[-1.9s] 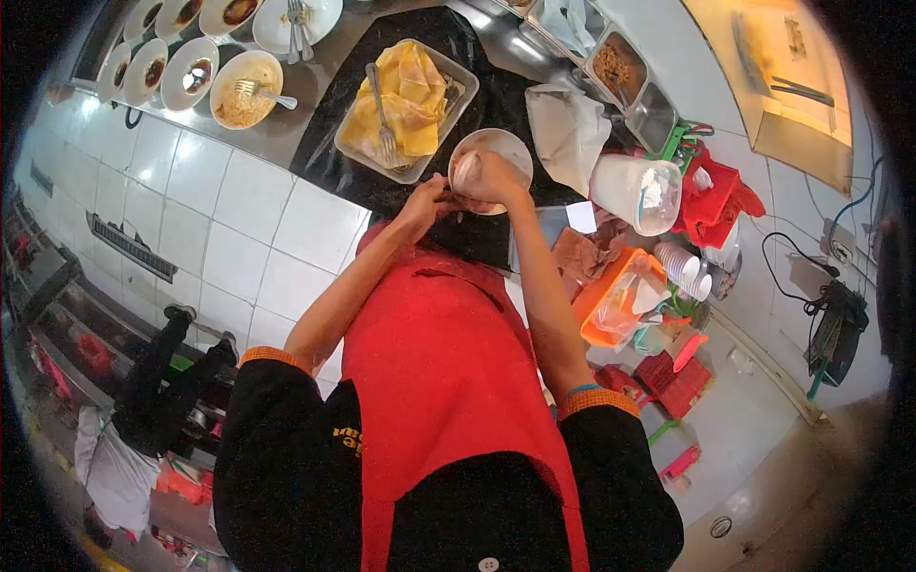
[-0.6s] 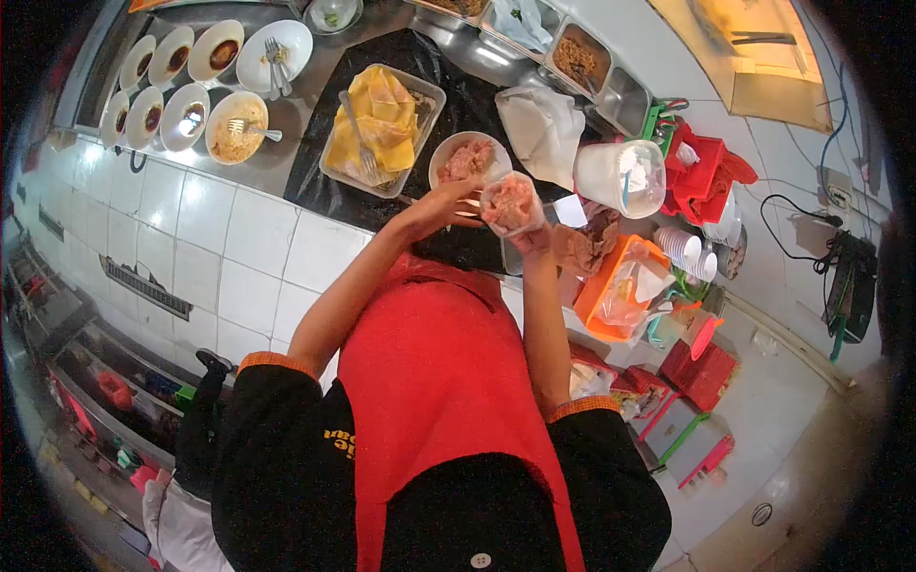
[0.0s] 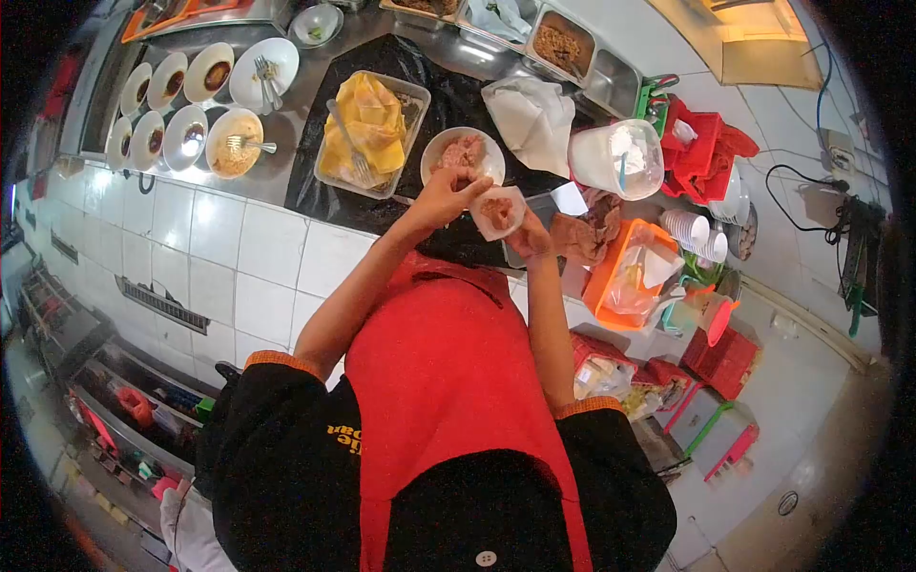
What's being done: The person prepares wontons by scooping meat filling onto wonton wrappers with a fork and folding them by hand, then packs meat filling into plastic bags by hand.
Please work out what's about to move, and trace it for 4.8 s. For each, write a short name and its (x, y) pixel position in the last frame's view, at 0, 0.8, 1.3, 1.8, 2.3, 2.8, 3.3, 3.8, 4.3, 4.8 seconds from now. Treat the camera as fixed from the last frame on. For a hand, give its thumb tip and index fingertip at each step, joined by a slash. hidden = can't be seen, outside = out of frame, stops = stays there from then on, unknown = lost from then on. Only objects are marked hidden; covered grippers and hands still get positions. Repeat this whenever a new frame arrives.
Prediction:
small clear plastic bag with meat filling: (497, 213) (429, 232) (406, 204) (398, 205) (412, 211) (402, 200) (393, 198) (390, 196) (393, 202) (400, 201)
metal fork: (349, 143) (349, 143) (349, 143) (352, 154) (471, 144) (463, 176) (477, 178) (433, 204) (441, 205) (451, 206)
left hand: (487, 184)/(487, 193) (418, 213)/(418, 208) (405, 202)/(402, 199) (398, 204)/(396, 200) (409, 205)/(406, 200) (396, 185)/(390, 184) (381, 174)/(385, 173) (374, 173)/(384, 170) (383, 176)/(392, 176) (380, 175)/(390, 177)
right hand: (515, 212)/(497, 193) (442, 226)/(443, 220) (352, 148)/(342, 145) (343, 140)/(344, 140) (481, 139)/(479, 134) (476, 179)/(473, 173) (497, 184)/(493, 180) (443, 208)/(439, 203) (408, 209)/(420, 197) (470, 211)/(464, 207)

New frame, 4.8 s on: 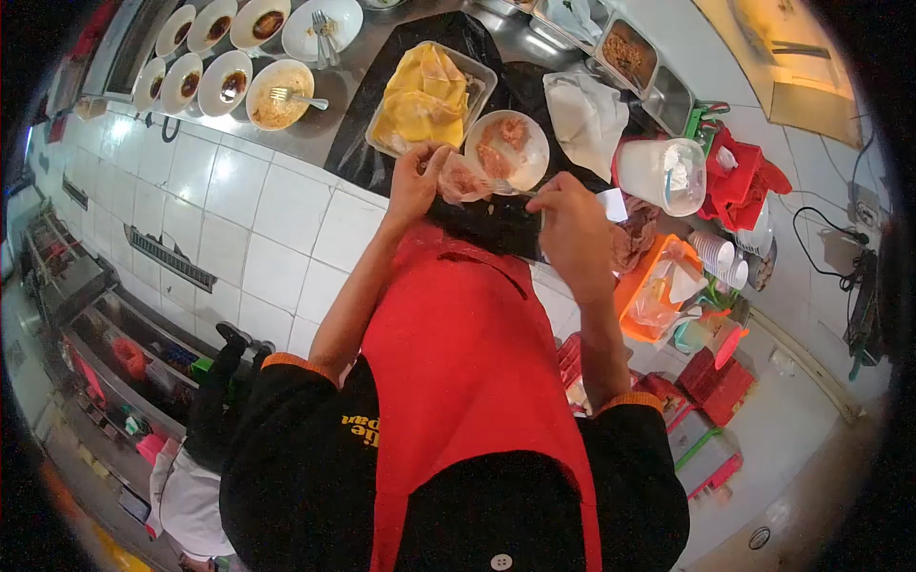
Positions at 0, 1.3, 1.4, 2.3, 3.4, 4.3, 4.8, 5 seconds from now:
metal fork: (521, 193) (540, 170) (546, 169) (474, 188) (550, 145) (547, 176) (465, 195) (471, 198)
left hand: (447, 149)/(455, 152) (443, 150)/(450, 152) (442, 150)/(446, 152) (445, 160)/(446, 155) (477, 179)/(471, 166) (453, 168)/(452, 169) (449, 159)/(450, 164) (441, 157)/(444, 160)
right hand: (541, 201)/(535, 196) (571, 167)/(566, 166) (580, 170)/(573, 168) (482, 195)/(477, 187) (578, 145)/(573, 144) (598, 179)/(590, 175) (490, 201)/(482, 200) (487, 205)/(477, 201)

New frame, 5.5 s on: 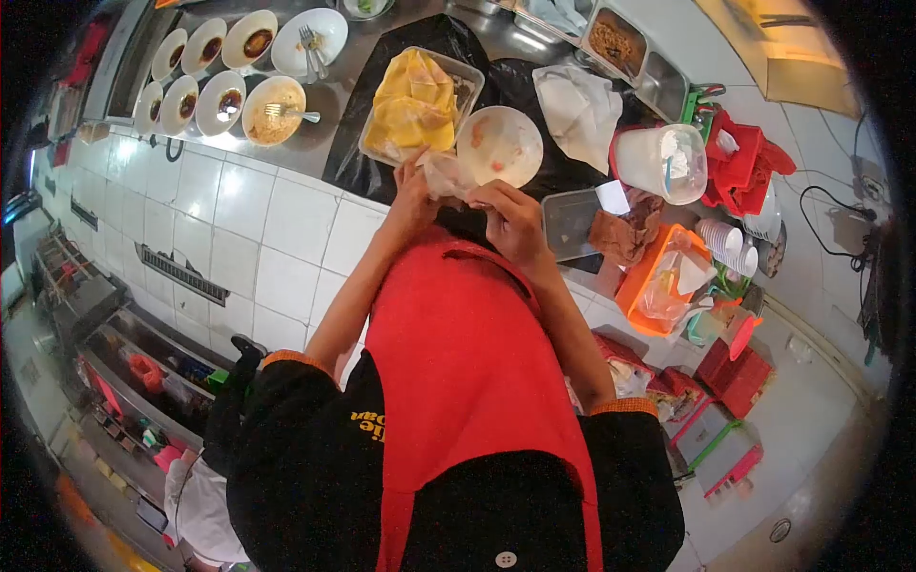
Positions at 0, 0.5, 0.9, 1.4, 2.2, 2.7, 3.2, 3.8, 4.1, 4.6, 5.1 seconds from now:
small clear plastic bag with meat filling: (447, 176) (453, 180) (450, 181) (449, 185) (450, 188) (450, 186) (456, 189) (456, 178) (456, 179) (457, 180) (468, 181)
metal fork: (465, 194) (532, 118) (512, 140) (521, 149) (514, 151) (475, 172) (462, 205) (537, 170) (528, 174) (502, 150) (502, 150)
left hand: (448, 199)/(456, 175) (452, 195)/(437, 169) (440, 182)/(431, 174) (436, 192)/(429, 179) (440, 199)/(429, 183) (444, 197)/(436, 179) (445, 202)/(458, 175) (446, 186)/(444, 174) (447, 185)/(444, 169) (443, 183)/(438, 169) (446, 195)/(439, 172)
right hand: (492, 197)/(481, 197) (557, 107)/(546, 109) (532, 114)/(527, 120) (545, 125)/(539, 131) (546, 129)/(539, 132) (508, 161)/(500, 165) (487, 212)/(473, 209) (575, 177)/(566, 172) (562, 180)/(565, 177) (490, 178)/(489, 177) (508, 173)/(512, 159)

